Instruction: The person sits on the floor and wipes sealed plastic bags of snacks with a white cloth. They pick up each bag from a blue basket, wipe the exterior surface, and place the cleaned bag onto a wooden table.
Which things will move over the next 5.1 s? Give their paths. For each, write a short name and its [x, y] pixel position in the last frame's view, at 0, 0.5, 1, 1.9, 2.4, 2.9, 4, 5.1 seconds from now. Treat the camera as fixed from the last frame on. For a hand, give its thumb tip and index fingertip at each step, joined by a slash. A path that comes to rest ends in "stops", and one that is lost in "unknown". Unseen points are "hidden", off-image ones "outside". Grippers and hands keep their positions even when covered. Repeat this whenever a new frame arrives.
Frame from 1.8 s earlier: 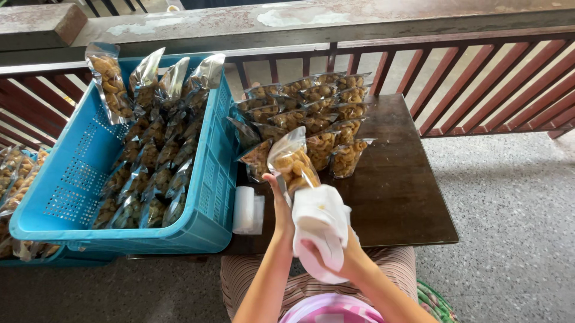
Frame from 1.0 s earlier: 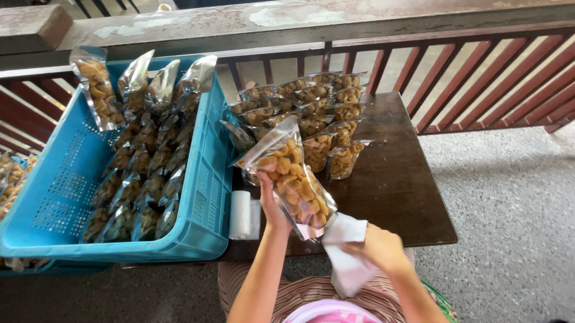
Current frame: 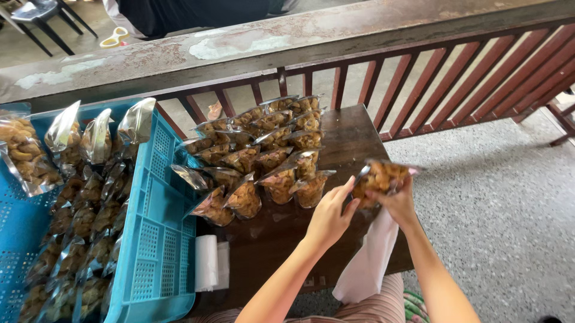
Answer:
white cloth: [368, 260] [348, 184] [341, 175] [236, 253] [158, 317] [236, 285] [236, 285] [323, 222]
sealed snack bag: [382, 182] [345, 118] [330, 114] [302, 111] stops
sealed snack bag: [310, 188] [310, 188] [310, 188] [310, 188] [310, 188] [283, 227] [327, 163] [308, 147]
sealed snack bag: [135, 126] [135, 126] [135, 126] [135, 126] [135, 126] [135, 126] [135, 126] [116, 149]
left hand: [358, 200]/[354, 177] [263, 266]/[264, 256] unknown
right hand: [370, 193]/[397, 168] [334, 121]/[360, 107] [323, 121]/[336, 103] [227, 246]/[212, 231] [107, 290]/[101, 286] [237, 253]/[233, 226] [337, 167]/[342, 162] [358, 188]/[338, 188]

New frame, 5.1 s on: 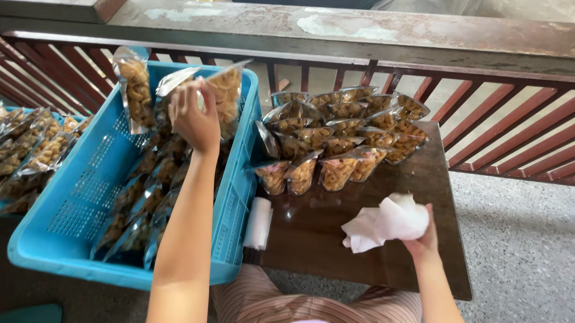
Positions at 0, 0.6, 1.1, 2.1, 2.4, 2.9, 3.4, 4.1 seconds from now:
white cloth: [388, 223] [448, 289] [387, 232] [354, 228] [394, 258] [403, 294] [392, 287] [398, 294]
sealed snack bag: [222, 99] [288, 244] [346, 308] outside [312, 293] [320, 306] [326, 319] outside
left hand: [204, 84]/[203, 87] [265, 193]/[267, 173] [366, 262]/[370, 255] outside/[411, 312] [312, 240]/[319, 230] [327, 242]/[324, 238] [327, 252]/[337, 250] [325, 261]/[338, 250]
right hand: [431, 201]/[407, 194] [487, 249]/[451, 235] [371, 244]/[402, 233] [363, 229]/[355, 214] [406, 245]/[393, 224] [402, 272]/[386, 250] [347, 277]/[341, 256] [358, 287]/[352, 269]

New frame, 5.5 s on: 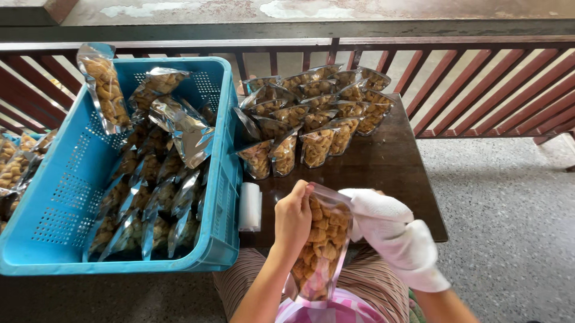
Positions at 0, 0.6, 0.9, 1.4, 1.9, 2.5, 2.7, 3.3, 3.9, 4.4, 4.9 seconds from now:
white cloth: [395, 235] [357, 229] [337, 202] [331, 197] [323, 210] [337, 211] [343, 201] [352, 226] [337, 219] [356, 217] [400, 217]
sealed snack bag: [321, 244] [315, 173] [295, 156] [297, 145] [288, 153] [293, 166] [310, 172] [303, 163] [296, 161] [313, 163] [318, 185]
left hand: [306, 187]/[307, 187] [309, 175]/[300, 158] [289, 187]/[303, 164] [276, 182]/[311, 162] [274, 184]/[297, 163] [298, 175]/[297, 162] [315, 185]/[300, 157] [271, 158]/[269, 148] [278, 177]/[293, 163] [296, 181]/[314, 165] [289, 165]/[303, 158]
right hand: [351, 206]/[346, 206] [337, 209]/[339, 174] [316, 195]/[311, 174] [305, 184]/[298, 170] [300, 192]/[291, 174] [311, 183]/[304, 160] [307, 191]/[299, 165] [325, 212]/[315, 179] [318, 206]/[304, 189] [322, 226]/[329, 190] [375, 189]/[371, 186]

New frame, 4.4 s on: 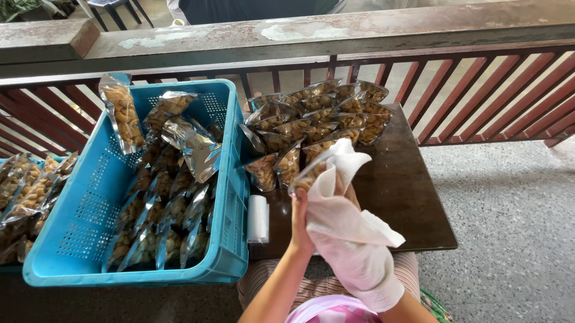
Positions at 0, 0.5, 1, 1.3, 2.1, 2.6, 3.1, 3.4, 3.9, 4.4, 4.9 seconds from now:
white cloth: [350, 224] [392, 223] [411, 205] [420, 170] [371, 199] [350, 203] [344, 211] [341, 213] [359, 214] [359, 198] [352, 203]
sealed snack bag: [313, 175] [320, 197] [366, 181] [390, 145] [371, 135] stops
sealed snack bag: [192, 147] [192, 147] [192, 147] [192, 147] [192, 147] [192, 147] [180, 144] [174, 137] [231, 184] [320, 222] [319, 228]
left hand: [296, 192]/[314, 178] [290, 178]/[304, 172] [341, 189]/[337, 172] [326, 201]/[326, 193] [304, 182]/[306, 173] [208, 183]/[182, 159] [202, 158]/[202, 142] [161, 129]/[155, 135] [187, 166]/[191, 155] [315, 176]/[307, 177] [320, 183]/[312, 182]
right hand: [318, 234]/[325, 200] [367, 197]/[364, 194] [395, 168]/[391, 174] [409, 149]/[416, 143] [342, 187]/[345, 180] [348, 177]/[350, 168] [352, 184]/[345, 179] [359, 193]/[347, 181] [336, 198]/[336, 185] [353, 185]/[357, 172] [351, 205]/[358, 185]

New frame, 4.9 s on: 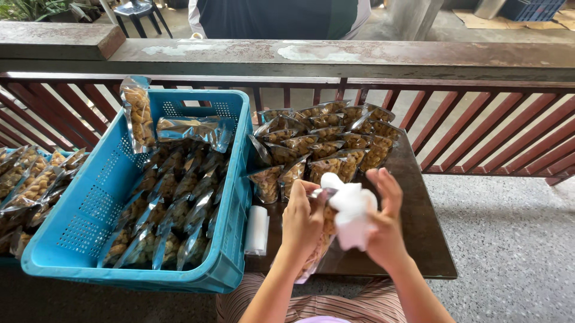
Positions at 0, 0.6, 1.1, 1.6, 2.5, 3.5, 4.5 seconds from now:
white cloth: [352, 214] [348, 233] [344, 237] [337, 230] [339, 237] [339, 240] [373, 205]
sealed snack bag: [320, 233] [345, 272] [318, 268] [313, 255] [303, 264] [297, 246] [328, 217]
left hand: [323, 192]/[315, 191] [328, 210]/[336, 199] [333, 202]/[342, 196] [321, 191]/[330, 187] [320, 203]/[326, 195] [298, 188]/[299, 190] [316, 207]/[328, 174]
right hand: [352, 215]/[359, 196] [350, 215]/[346, 206] [349, 216]/[346, 202] [340, 209]/[341, 196] [330, 205]/[329, 197] [344, 217]/[347, 211] [321, 211]/[330, 179]

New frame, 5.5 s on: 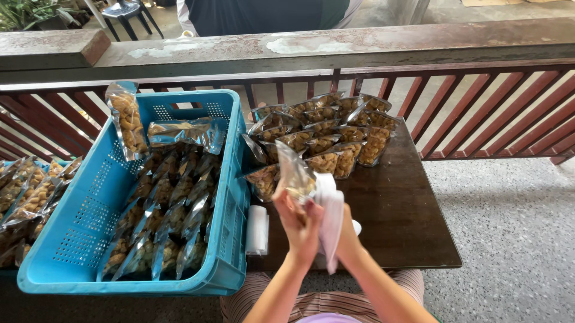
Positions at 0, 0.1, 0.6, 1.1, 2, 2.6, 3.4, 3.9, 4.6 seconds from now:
white cloth: [331, 218] [325, 223] [336, 235] [322, 230] [331, 238] [352, 265] [370, 238] [367, 236] [325, 232]
sealed snack bag: [296, 178] [286, 168] [275, 179] [285, 185] [312, 191] [323, 197] [388, 164] [376, 156] [373, 159]
left hand: [315, 203]/[291, 177] [300, 191]/[280, 170] [274, 194]/[267, 173] [265, 186]/[271, 171] [312, 222]/[319, 193] [326, 185]/[319, 172] [377, 160]/[388, 153] [361, 151]/[378, 129] [343, 205]/[347, 204]
right hand: [310, 206]/[309, 198] [308, 218]/[315, 202] [314, 236]/[323, 197] [320, 251]/[316, 232] [320, 201]/[325, 182] [360, 234]/[361, 220] [369, 192]/[388, 174] [363, 187]/[376, 171] [332, 220]/[329, 213]

